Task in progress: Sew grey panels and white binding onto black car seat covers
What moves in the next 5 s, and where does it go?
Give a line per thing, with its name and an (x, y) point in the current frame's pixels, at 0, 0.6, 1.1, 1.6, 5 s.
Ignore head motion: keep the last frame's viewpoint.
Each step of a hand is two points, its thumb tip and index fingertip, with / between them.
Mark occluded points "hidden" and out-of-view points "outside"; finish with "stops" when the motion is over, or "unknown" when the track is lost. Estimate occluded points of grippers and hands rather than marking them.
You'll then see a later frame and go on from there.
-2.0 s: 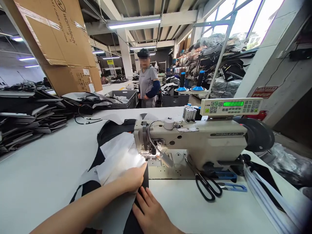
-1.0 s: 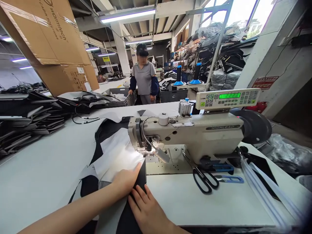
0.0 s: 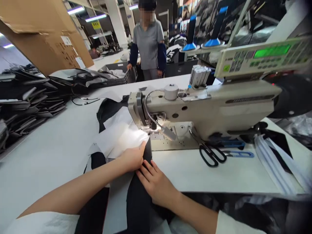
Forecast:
black seat cover with grey panel and orange stripe: (121, 148) (120, 158) (122, 159) (121, 159) (119, 142)
left hand: (142, 158)/(144, 142) (135, 159)/(143, 141) (137, 158)/(143, 142) (138, 154)/(143, 143) (141, 147)/(143, 144)
right hand: (145, 187)/(137, 172) (139, 183)/(133, 172) (141, 184)/(135, 173) (141, 186)/(134, 175) (146, 170)/(138, 157)

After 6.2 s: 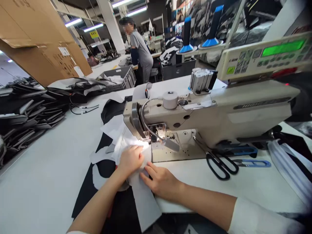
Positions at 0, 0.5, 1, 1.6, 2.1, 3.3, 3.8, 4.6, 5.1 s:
black seat cover with grey panel and orange stripe: (116, 156) (119, 158) (120, 156) (120, 150) (120, 149) (124, 149) (122, 144) (121, 144) (119, 142)
left hand: (137, 153)/(140, 155) (143, 151)/(143, 153) (143, 154)/(147, 153) (142, 151)/(145, 150) (143, 154)/(142, 157) (144, 162)/(150, 159) (146, 151)/(149, 149) (143, 153)/(152, 153) (142, 158)/(147, 156)
right hand: (148, 178)/(144, 175) (147, 179)/(142, 177) (151, 177)/(145, 173) (153, 169)/(155, 169) (125, 188)/(123, 188) (144, 178)/(140, 178) (143, 178)/(139, 176) (145, 173)/(141, 171) (137, 191)/(131, 179)

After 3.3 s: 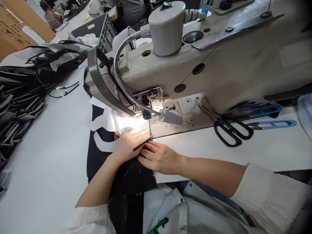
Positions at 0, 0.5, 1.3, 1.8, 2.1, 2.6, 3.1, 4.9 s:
black seat cover with grey panel and orange stripe: (117, 130) (113, 125) (112, 125) (109, 123) (110, 123) (109, 117) (106, 107) hidden
left hand: (143, 140)/(150, 135) (144, 128)/(148, 125) (142, 131)/(152, 129) (141, 136)/(146, 132) (140, 137)/(149, 134) (144, 133)/(147, 130) (143, 120)/(145, 120) unknown
right hand: (145, 156)/(142, 156) (144, 156)/(140, 154) (146, 151)/(142, 148) (141, 167)/(133, 157) (136, 166)/(129, 157) (137, 168)/(130, 157) (134, 156)/(130, 143) (141, 160)/(137, 165)

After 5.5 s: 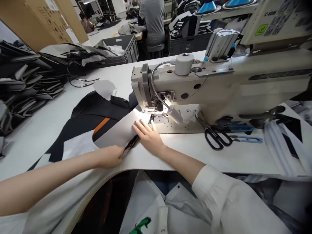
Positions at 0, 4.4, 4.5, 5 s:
black seat cover with grey panel and orange stripe: (97, 133) (108, 148) (101, 152) (101, 152)
white striped binding tape: hidden (283, 231) (273, 202) (190, 192)
left hand: (120, 158)/(120, 158) (147, 138)/(148, 131) (157, 152)/(160, 145) (142, 175)/(150, 161)
right hand: (142, 136)/(134, 128) outside (223, 223)/(217, 223) (207, 187)/(194, 184)

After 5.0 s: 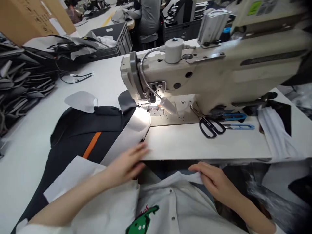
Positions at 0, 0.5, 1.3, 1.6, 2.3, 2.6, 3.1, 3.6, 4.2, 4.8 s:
black seat cover with grey panel and orange stripe: (93, 146) (91, 155) (95, 139) (97, 135) (89, 135) (89, 135) (89, 135) (90, 135) (90, 137) (91, 141)
white striped binding tape: (183, 177) (160, 172) (170, 182) (168, 186) (153, 208) (168, 194) (170, 146) (166, 150) (158, 141) (155, 144)
left hand: (137, 165)/(145, 152) (61, 161)/(57, 154) (68, 130)/(62, 133) (63, 129)/(61, 132) (154, 221)/(167, 196) (157, 212)/(153, 207) (145, 121)/(145, 124) (144, 137)/(152, 126) (136, 134)/(146, 122) (138, 130)/(144, 118)
right hand: (198, 172)/(187, 171) (174, 174)/(165, 172) (175, 197)/(169, 189) unknown

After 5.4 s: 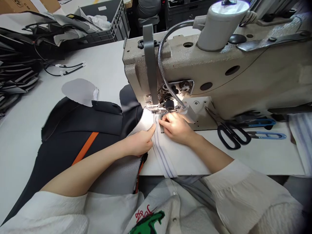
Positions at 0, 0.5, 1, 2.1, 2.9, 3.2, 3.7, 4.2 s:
black seat cover with grey panel and orange stripe: (90, 144) (93, 144) (94, 144) (103, 139) (96, 146) (95, 149) (99, 144) (101, 140)
white striped binding tape: (163, 153) (164, 153) (169, 153) (165, 177) (168, 156) (167, 156) (163, 154) (163, 158)
left hand: (149, 142)/(153, 124) (149, 142)/(154, 124) (158, 132)/(156, 121) (135, 167)/(147, 152) (151, 153)/(155, 136) (154, 150)/(157, 137) (152, 133)/(157, 125) (151, 135)/(156, 131)
right hand: (165, 126)/(159, 123) (160, 125)/(154, 117) (160, 123)/(160, 126) outside/(181, 232) (161, 130)/(165, 135) (162, 127)/(161, 126) (158, 125)/(154, 119) (157, 124)/(157, 123)

